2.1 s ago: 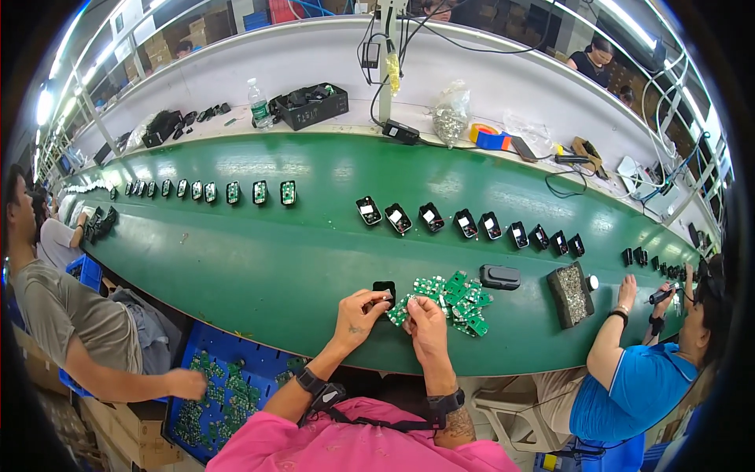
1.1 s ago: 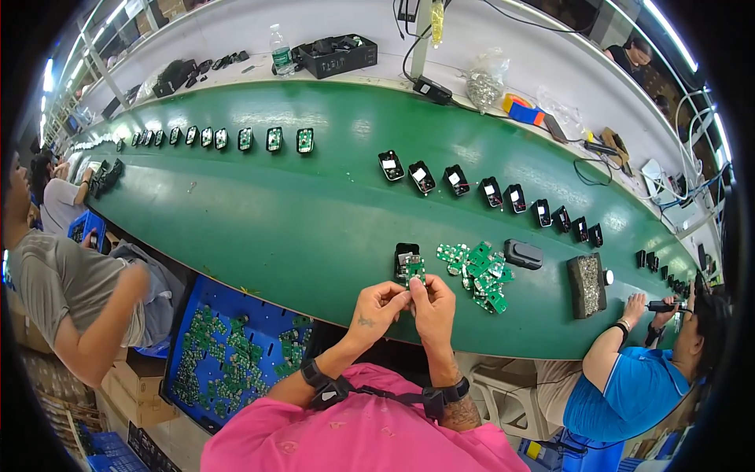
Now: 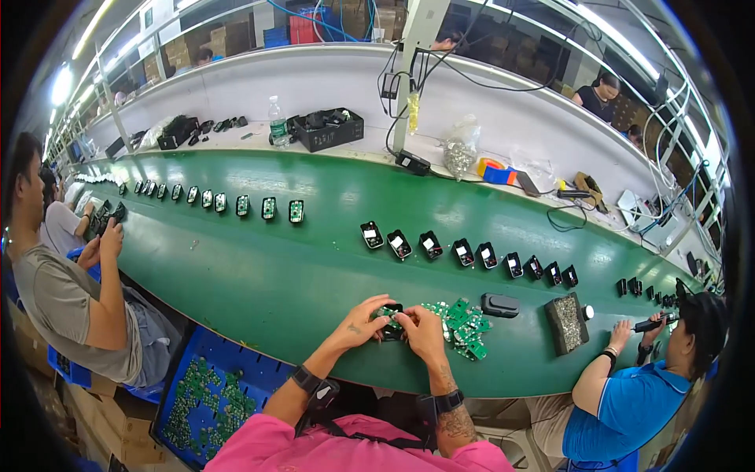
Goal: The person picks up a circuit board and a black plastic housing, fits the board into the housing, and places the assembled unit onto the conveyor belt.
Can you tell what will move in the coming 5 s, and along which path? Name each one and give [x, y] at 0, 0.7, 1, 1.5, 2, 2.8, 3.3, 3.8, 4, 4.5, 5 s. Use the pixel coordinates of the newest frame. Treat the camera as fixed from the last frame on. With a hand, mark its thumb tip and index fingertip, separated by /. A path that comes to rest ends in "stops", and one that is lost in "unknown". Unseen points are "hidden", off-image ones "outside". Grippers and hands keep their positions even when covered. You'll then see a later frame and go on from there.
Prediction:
black plastic housing: [392, 321] [393, 324] [394, 325] [393, 320] [404, 320] [408, 324] [412, 325] [411, 319] [413, 318] [411, 318] [403, 345]
green circuit board: [390, 316] [392, 321] [394, 323] [392, 318] [403, 329] [409, 333] [411, 333] [413, 328] [415, 327] [418, 326] [402, 347]
left hand: [386, 319]/[393, 300] [395, 325]/[397, 303] [391, 329]/[393, 304] [390, 326]/[392, 300] [401, 335]/[405, 304] [402, 339]/[407, 308] [410, 339]/[413, 305] [407, 338]/[411, 303] [408, 338]/[413, 303] [406, 342]/[416, 312] [405, 358]/[403, 323]
right hand: [397, 316]/[405, 314] [399, 320]/[403, 307] [408, 321]/[411, 322] [407, 328]/[412, 316] [410, 331]/[410, 328] [413, 337]/[410, 333] [425, 334]/[419, 337] [420, 339]/[423, 337] [421, 340]/[423, 337] [419, 340]/[421, 339] [410, 349]/[414, 350]

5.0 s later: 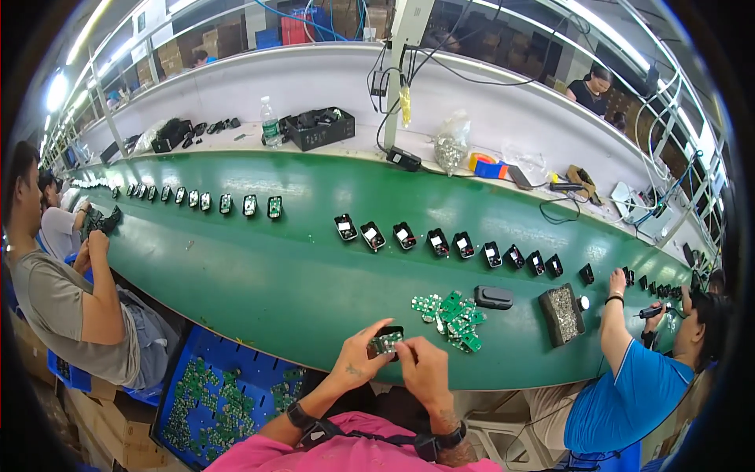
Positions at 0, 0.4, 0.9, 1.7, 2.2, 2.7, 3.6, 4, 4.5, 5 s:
black plastic housing: [388, 341] [393, 343] [399, 343] [399, 335] [399, 342] [308, 227] [300, 214] stops
green circuit board: [387, 343] [394, 348] [396, 347] [399, 333] [398, 339] [308, 226] [300, 213] stops
black plastic housing: [344, 227] [344, 227] [344, 227] [344, 227] [344, 227] [344, 227] [383, 312] [389, 328] stops
green circuit board: hidden hidden hidden hidden hidden hidden [439, 309] [397, 362] [398, 321] [400, 325]
left hand: [394, 355]/[391, 320] [391, 354]/[395, 321] [387, 351]/[403, 316] [392, 338]/[396, 320] [390, 343]/[397, 324] [305, 227]/[304, 217] [381, 330]/[384, 291] [394, 361]/[394, 343] [368, 344]/[372, 341] [383, 328]/[378, 307]
right hand: [397, 346]/[402, 347] [404, 342]/[403, 351] [404, 342]/[410, 353] [405, 341]/[407, 327] [405, 339]/[405, 320] [355, 336]/[362, 325] [438, 311]/[448, 302] [398, 363]/[400, 345] [409, 319]/[406, 333] [411, 327]/[416, 341]

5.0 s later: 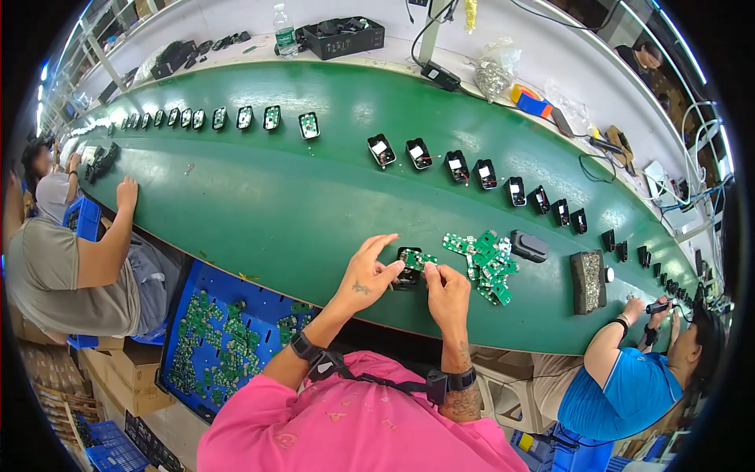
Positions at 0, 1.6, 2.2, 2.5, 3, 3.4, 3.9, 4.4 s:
black plastic housing: [407, 268] [423, 255] [427, 256] [430, 256] [433, 260] [417, 272] [421, 275] [416, 283]
green circuit board: [418, 261] [422, 267] [429, 272] [431, 274] [431, 276] [417, 270] [419, 278] [416, 281]
left hand: [398, 264]/[394, 238] [412, 276]/[412, 238] [420, 283]/[421, 242] [421, 283]/[424, 243] [420, 285]/[436, 249] [414, 277]/[416, 245] [422, 295]/[424, 255] [427, 303]/[426, 266]
right hand: [430, 265]/[433, 281] [422, 288]/[421, 279] [443, 281]/[445, 283] [440, 284]/[442, 284] [442, 284]/[442, 283] [438, 282]/[445, 281] stops

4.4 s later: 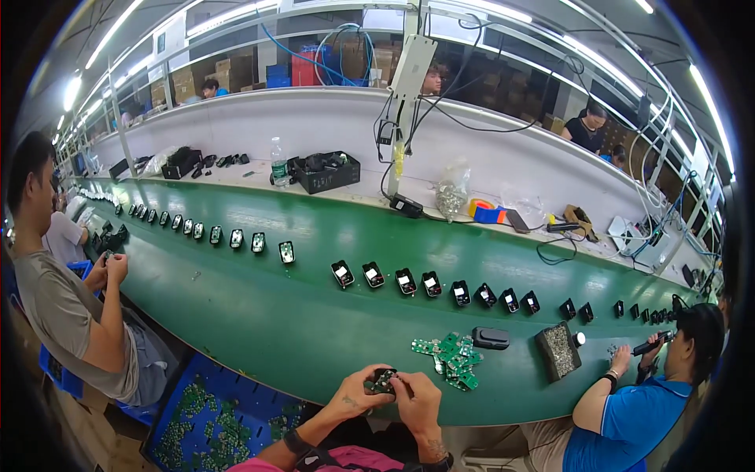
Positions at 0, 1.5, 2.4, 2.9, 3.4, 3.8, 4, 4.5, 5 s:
black plastic housing: [381, 382] [406, 382] [403, 382] [404, 382] [406, 384] [408, 386] [397, 372] [349, 323] [306, 255]
green circuit board: [381, 381] [405, 382] [401, 382] [402, 382] [404, 384] [406, 385] [396, 369] [351, 321] [306, 254]
left hand: [392, 399]/[390, 369] [397, 388]/[404, 366] [394, 379]/[399, 366] [396, 377]/[400, 366] [398, 381]/[404, 366] [399, 382]/[403, 367] [387, 367]/[392, 358] [344, 319]/[352, 322] [300, 253]/[299, 245]
right hand: [396, 381]/[400, 376] [411, 385]/[416, 391] [407, 384]/[414, 394] [410, 384]/[410, 380] [412, 385]/[413, 374] [408, 381]/[412, 362] [400, 367]/[402, 351] [384, 380]/[387, 375] [382, 380]/[388, 378]

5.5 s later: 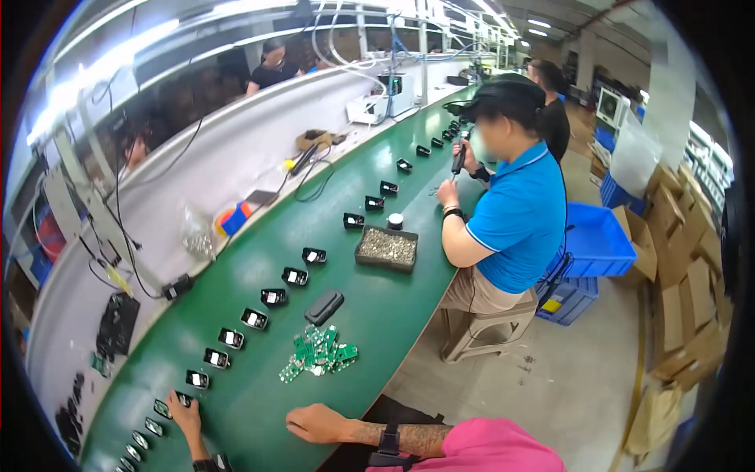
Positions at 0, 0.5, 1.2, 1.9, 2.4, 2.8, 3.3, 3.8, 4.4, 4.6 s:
black plastic housing: [183, 400] [296, 439] [300, 421] [300, 421] [300, 421] [302, 418] [303, 409] [296, 404] [282, 409] [281, 411]
green circuit board: hidden hidden [323, 442] [320, 434] [307, 424] [303, 419] [296, 417] [293, 415] [287, 419] [287, 420]
left hand: [191, 405]/[169, 390] [314, 447]/[279, 424] [308, 448]/[305, 447] [304, 432]/[321, 435] [299, 437]/[311, 435] [303, 433]/[283, 416] [301, 424]/[286, 406] [301, 417]/[279, 401] [294, 424]/[265, 409] [292, 427]/[258, 410]
right hand: [290, 427]/[293, 422] [284, 384]/[276, 380] [334, 434]/[326, 434] [327, 428]/[319, 424] [314, 421]/[307, 414] [308, 414]/[305, 404] [307, 422]/[294, 423] [296, 417]/[291, 413] [298, 416]/[297, 413] [300, 418]/[301, 415]

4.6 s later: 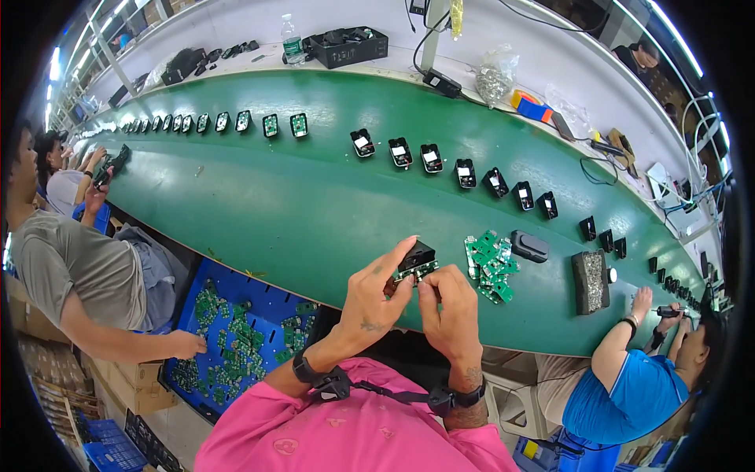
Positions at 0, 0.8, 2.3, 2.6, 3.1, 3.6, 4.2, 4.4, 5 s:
black plastic housing: [415, 257] [414, 263] [413, 279] [417, 289] [422, 291] [429, 293] [440, 291] [437, 295] [432, 298]
green circuit board: [415, 271] [414, 277] [413, 288] [417, 295] [426, 293] [429, 304] [439, 299] stops
left hand: [407, 279]/[412, 236] [410, 283]/[416, 250] [409, 296]/[413, 260] [416, 310]/[423, 271] [421, 306]/[429, 270] [427, 302]/[436, 265] [425, 297]/[440, 267] [421, 303]/[438, 270] [429, 302]/[439, 279]
right hand: [424, 284]/[429, 284] [423, 286]/[424, 285] [431, 295]/[433, 297] [434, 297]/[437, 298] [440, 293]/[437, 300] [430, 300]/[431, 309] [447, 298]/[450, 303] [447, 300]/[451, 308] [440, 299]/[448, 304]

